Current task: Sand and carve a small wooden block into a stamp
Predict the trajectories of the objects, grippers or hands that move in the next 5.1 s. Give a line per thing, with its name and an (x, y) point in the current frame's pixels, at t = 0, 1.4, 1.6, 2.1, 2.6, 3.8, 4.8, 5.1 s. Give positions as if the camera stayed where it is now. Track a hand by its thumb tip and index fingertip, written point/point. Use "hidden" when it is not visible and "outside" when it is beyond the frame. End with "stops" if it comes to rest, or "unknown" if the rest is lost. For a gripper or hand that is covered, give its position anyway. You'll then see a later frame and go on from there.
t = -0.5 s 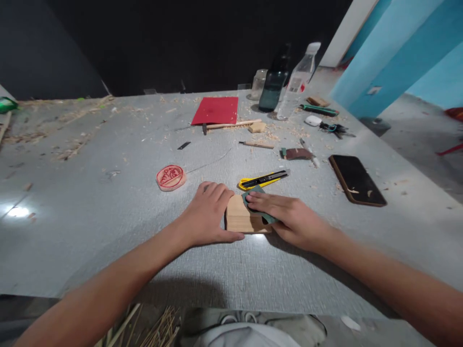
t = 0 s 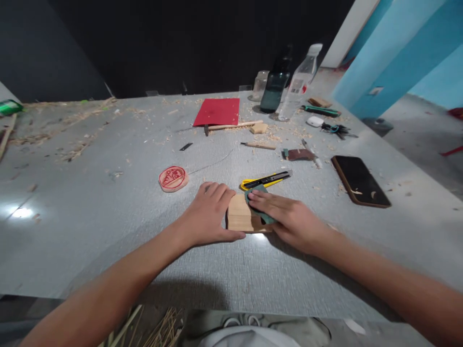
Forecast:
small wooden block: (247, 214) (249, 225) (248, 226) (250, 222) (245, 216) (247, 214) (240, 212) (238, 214)
green sandpaper piece: (260, 203) (254, 223) (253, 223) (254, 228) (253, 229) (265, 207) (255, 228) (254, 228)
left hand: (246, 239)/(235, 202) (249, 244)/(238, 200) (251, 254)/(247, 195) (248, 246)/(245, 191) (245, 239)/(238, 187) (245, 231)/(233, 213) (245, 228)/(233, 215) (247, 229)/(236, 212)
right hand: (263, 225)/(240, 213) (264, 240)/(239, 228) (263, 239)/(238, 227) (262, 242)/(238, 231) (262, 237)/(240, 227) (268, 220)/(247, 209) (264, 238)/(242, 228) (264, 238)/(240, 228)

